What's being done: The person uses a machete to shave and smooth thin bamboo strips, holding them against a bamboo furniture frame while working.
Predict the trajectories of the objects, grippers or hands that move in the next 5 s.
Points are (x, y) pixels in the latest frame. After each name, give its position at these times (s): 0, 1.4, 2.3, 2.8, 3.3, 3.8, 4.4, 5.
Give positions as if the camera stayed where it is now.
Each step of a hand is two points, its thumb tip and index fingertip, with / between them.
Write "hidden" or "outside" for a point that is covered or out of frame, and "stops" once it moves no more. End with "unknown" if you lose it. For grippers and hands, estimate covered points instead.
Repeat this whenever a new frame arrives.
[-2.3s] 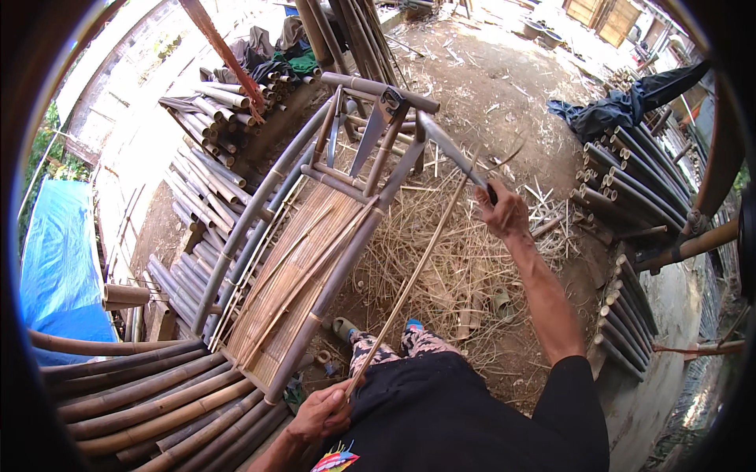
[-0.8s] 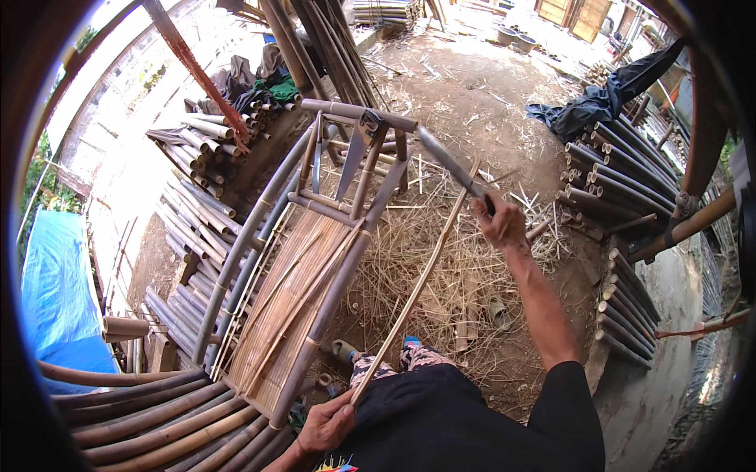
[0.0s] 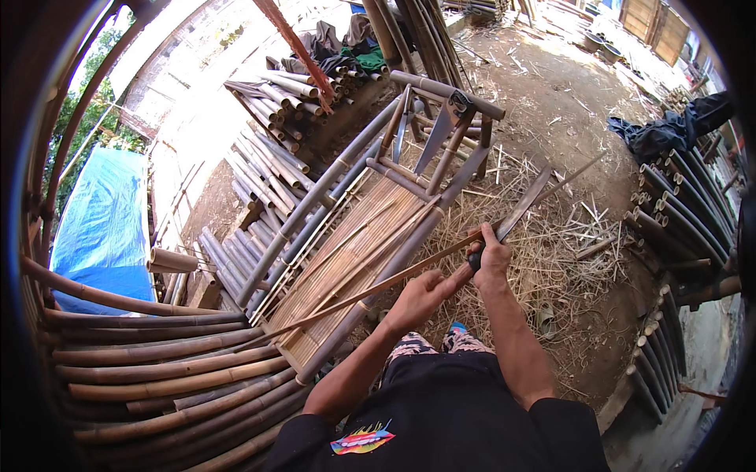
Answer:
machete with wooden handle: (506, 227) (443, 272) (479, 245) (482, 220) (466, 220) (437, 209) (445, 214) (540, 158)
long thin bamboo strip: (419, 267) (448, 234) (494, 217) (478, 218) (447, 243) (420, 244) (424, 258) (406, 279)
left hand: (448, 279)/(449, 275) (428, 288)/(430, 279) (403, 335)/(408, 321) (430, 293)/(441, 288) (402, 326)/(411, 315) (396, 294)/(419, 286) (389, 338)/(398, 329) (345, 411)/(353, 405)
right hand: (486, 223)/(479, 229) (450, 287)/(471, 280) (488, 262)/(507, 256) (496, 250)/(507, 253) (476, 244)/(486, 253) (455, 235)/(470, 239) (457, 235)/(470, 242) (537, 163)/(545, 179)

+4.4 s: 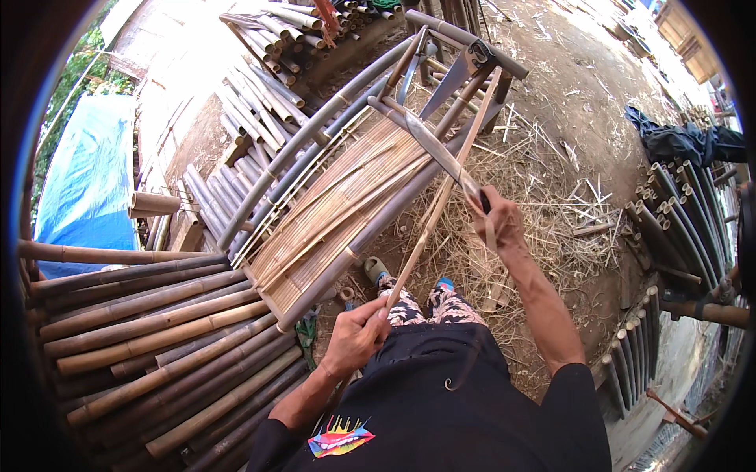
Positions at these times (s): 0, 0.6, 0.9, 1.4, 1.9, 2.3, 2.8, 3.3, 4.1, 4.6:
machete with wooden handle: (458, 172) (568, 131) (416, 233) (441, 206) (539, 157) (481, 190) (430, 222) (416, 267) (564, 166) (414, 260)
long thin bamboo strip: (431, 221) (404, 238) (421, 200) (428, 224) (433, 268) (414, 264) (415, 233) (432, 236) (449, 285) (439, 228)
left hand: (384, 310)/(394, 299) (330, 383)/(338, 375) (393, 266)/(395, 254) (389, 304)/(392, 291) (331, 384)/(338, 376) (373, 317)/(400, 323) (384, 303)/(392, 298) (385, 323)/(389, 309) (320, 392)/(325, 388) (408, 272)/(416, 264)
right hand: (470, 198)/(481, 206) (565, 135)/(568, 153) (422, 251)/(445, 243) (449, 224)/(468, 220) (546, 171)/(555, 192) (465, 197)/(460, 201) (438, 245)/(458, 243) (428, 270)/(451, 260) (566, 184)/(576, 202) (423, 277)/(445, 266)

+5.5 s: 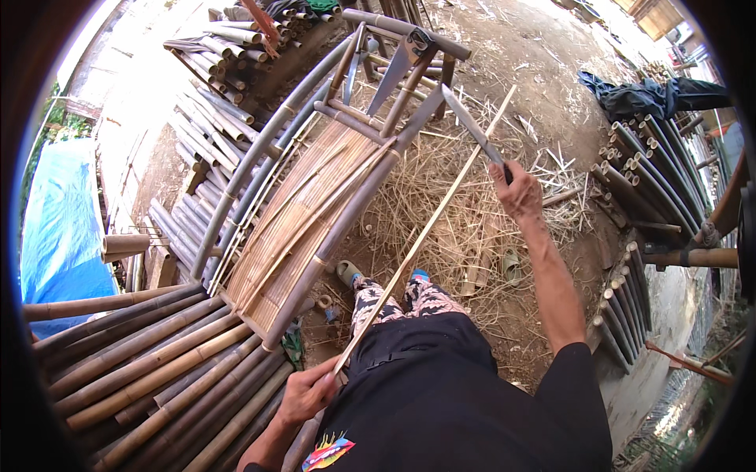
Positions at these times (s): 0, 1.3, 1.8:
machete with wooden handle: (484, 143) (408, 85) (306, 85)
long thin bamboo strip: (419, 240) (270, 199) (250, 200)
left hand: (332, 376)/(341, 358) (267, 192)/(273, 186) (248, 211)/(258, 210)
right hand: (492, 168)/(503, 181) (392, 83)/(397, 93) (294, 95)/(306, 100)

